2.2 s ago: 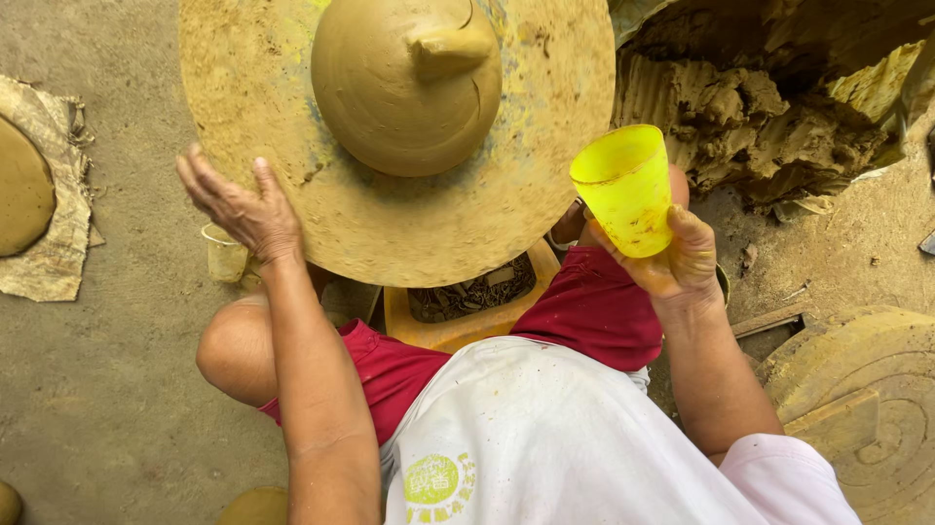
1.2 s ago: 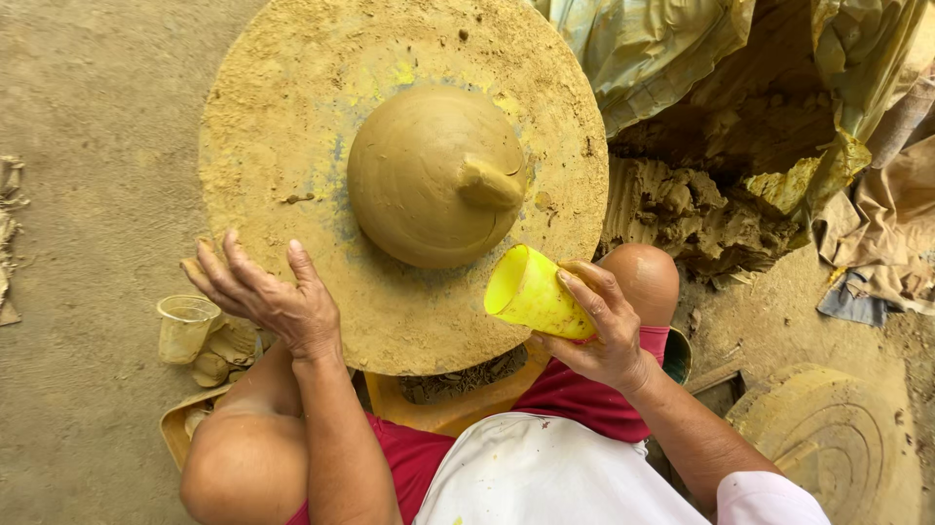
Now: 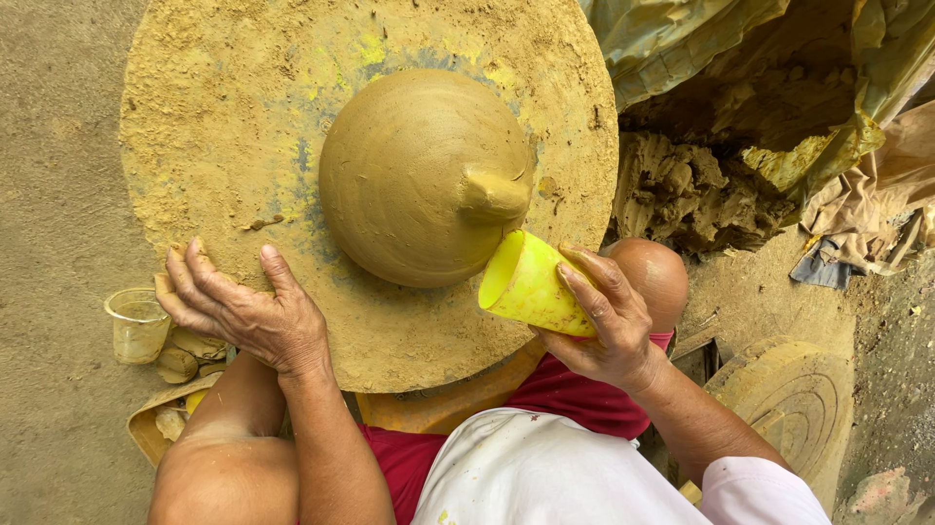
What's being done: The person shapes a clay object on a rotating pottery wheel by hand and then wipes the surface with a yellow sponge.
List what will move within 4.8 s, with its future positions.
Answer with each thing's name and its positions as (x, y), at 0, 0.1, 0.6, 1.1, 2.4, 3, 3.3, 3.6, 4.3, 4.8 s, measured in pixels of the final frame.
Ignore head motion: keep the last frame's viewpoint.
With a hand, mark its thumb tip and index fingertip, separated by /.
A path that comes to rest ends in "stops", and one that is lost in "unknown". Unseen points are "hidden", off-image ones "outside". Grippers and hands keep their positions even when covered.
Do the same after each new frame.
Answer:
yellow plastic cup: (536, 284) (532, 289) (535, 273) (520, 265) (638, 286) (634, 291) (643, 296) (640, 301) (645, 276) (518, 285)
round pottery wheel: (373, 153) (373, 153) (373, 153) (373, 153) (390, 167) (407, 157) (401, 164) (406, 172) (414, 174) (424, 169)
rounded clay head with nose: (425, 178) (425, 178) (425, 178) (425, 178) (434, 182) (436, 159) (428, 162) (428, 166) (436, 161) (435, 153)
left hand: (268, 246)/(194, 245) (264, 246)/(189, 242) (352, 195)/(338, 138) (348, 195)/(328, 142) (341, 212)/(309, 138) (418, 247)/(328, 197) (404, 232)/(319, 185) (397, 219)/(314, 171) (355, 234)/(317, 152) (365, 253)/(299, 196)
right hand: (535, 320)/(562, 268) (532, 321)/(553, 271) (528, 306)/(535, 259) (516, 295)/(515, 249) (618, 322)/(656, 258) (614, 327)/(654, 266) (621, 328)/(665, 270) (621, 332)/(661, 275) (634, 308)/(673, 252) (526, 317)/(524, 256)

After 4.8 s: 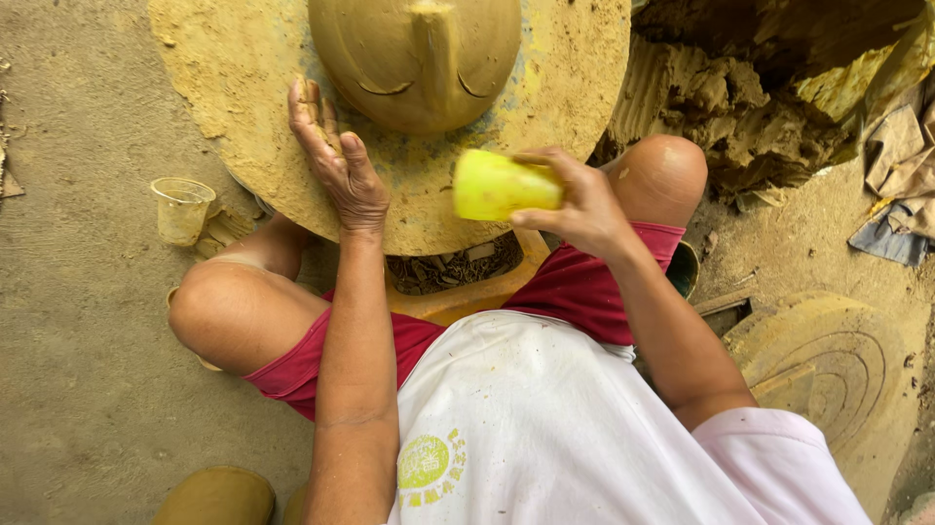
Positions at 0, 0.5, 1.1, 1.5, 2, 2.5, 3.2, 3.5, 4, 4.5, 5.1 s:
yellow plastic cup: (505, 187) (477, 196) (476, 197) (476, 196) (475, 195) stops
left hand: (347, 134)/(293, 84) (458, 204)/(434, 164) (460, 201)/(436, 161) (459, 200)/(435, 160) (459, 198)/(435, 160) (455, 198)/(431, 158) (452, 195)/(430, 155) (450, 195)/(428, 155) (454, 194)/(431, 155) (452, 195)/(431, 154) (446, 197)/(429, 160)
right hand: (511, 218)/(514, 159) (498, 85)/(534, 23) (465, 88)/outside (463, 81)/outside (470, 54)/outside (472, 94)/(522, 11) (480, 85)/(518, 14) (471, 94)/(517, 20) (464, 96)/(520, 13) (492, 61)/(513, 5) (531, 22)/outside

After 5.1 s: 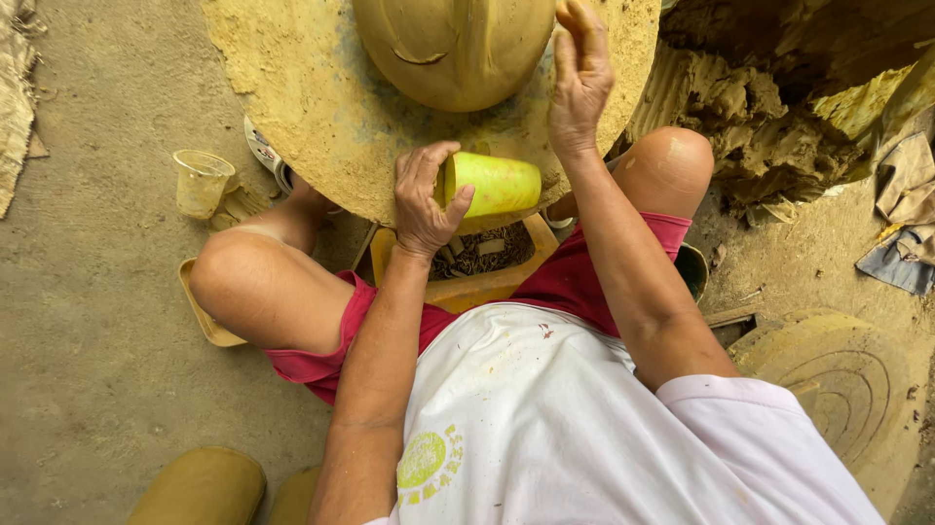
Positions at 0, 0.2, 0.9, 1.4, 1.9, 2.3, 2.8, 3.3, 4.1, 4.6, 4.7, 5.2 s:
yellow plastic cup: (489, 185) (403, 167) (338, 150) (578, 147) (551, 44) (545, 33) stops
left hand: (467, 188)/(452, 154) (353, 187)/(356, 158) (278, 174)/(288, 138) (488, 197)/(486, 156) (503, 193)/(501, 177) (503, 191)/(501, 174) (503, 190)/(502, 173) (502, 190)/(503, 173) (495, 188)/(496, 172) (485, 184)/(485, 169) stops
right hand: (560, 28)/outside (492, 153)/(476, 125) (436, 170)/(409, 123) (552, 189)/(613, 126) (533, 84)/(577, 22) (526, 68)/(573, 9) (531, 85)/outside (555, 72)/outside (557, 76)/outside (555, 75)/outside (555, 74)/(574, 2) (536, 71)/outside

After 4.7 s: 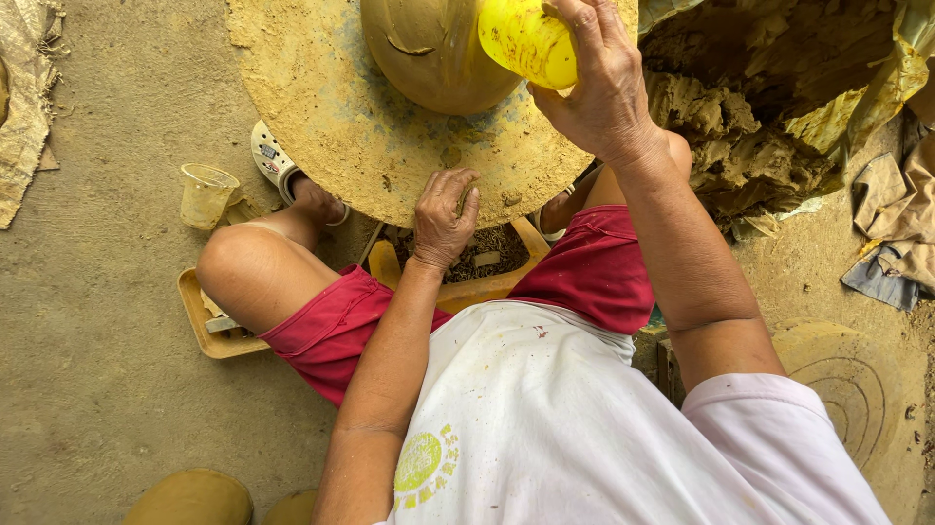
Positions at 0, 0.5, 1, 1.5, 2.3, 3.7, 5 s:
right hand: (539, 81)/(555, 11) (522, 77)/outside (520, 81)/outside (524, 82)/(531, 2) (527, 73)/outside (520, 74)/(537, 19) (521, 70)/(541, 12)

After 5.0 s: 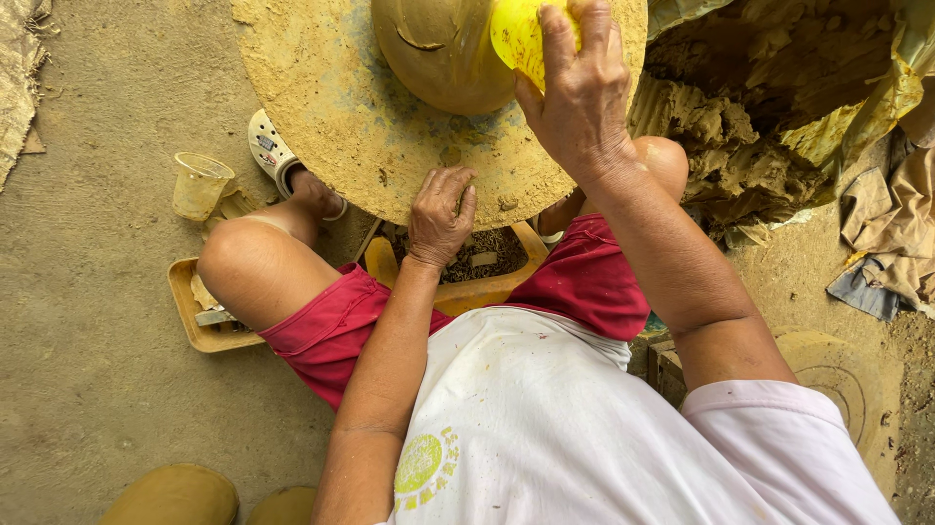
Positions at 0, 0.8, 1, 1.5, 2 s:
yellow plastic cup: (532, 38) (529, 178) (484, 188) (469, 188) (463, 182)
left hand: (469, 185)/(471, 171) (492, 211)/(460, 156) (506, 214)/(463, 156) (495, 207)/(446, 154) (489, 204)/(439, 149)
right hand: (528, 74)/(552, 17) (523, 195)/(556, 136) (480, 203)/(493, 146) (523, 67)/(499, 20) (528, 84)/(487, 43)

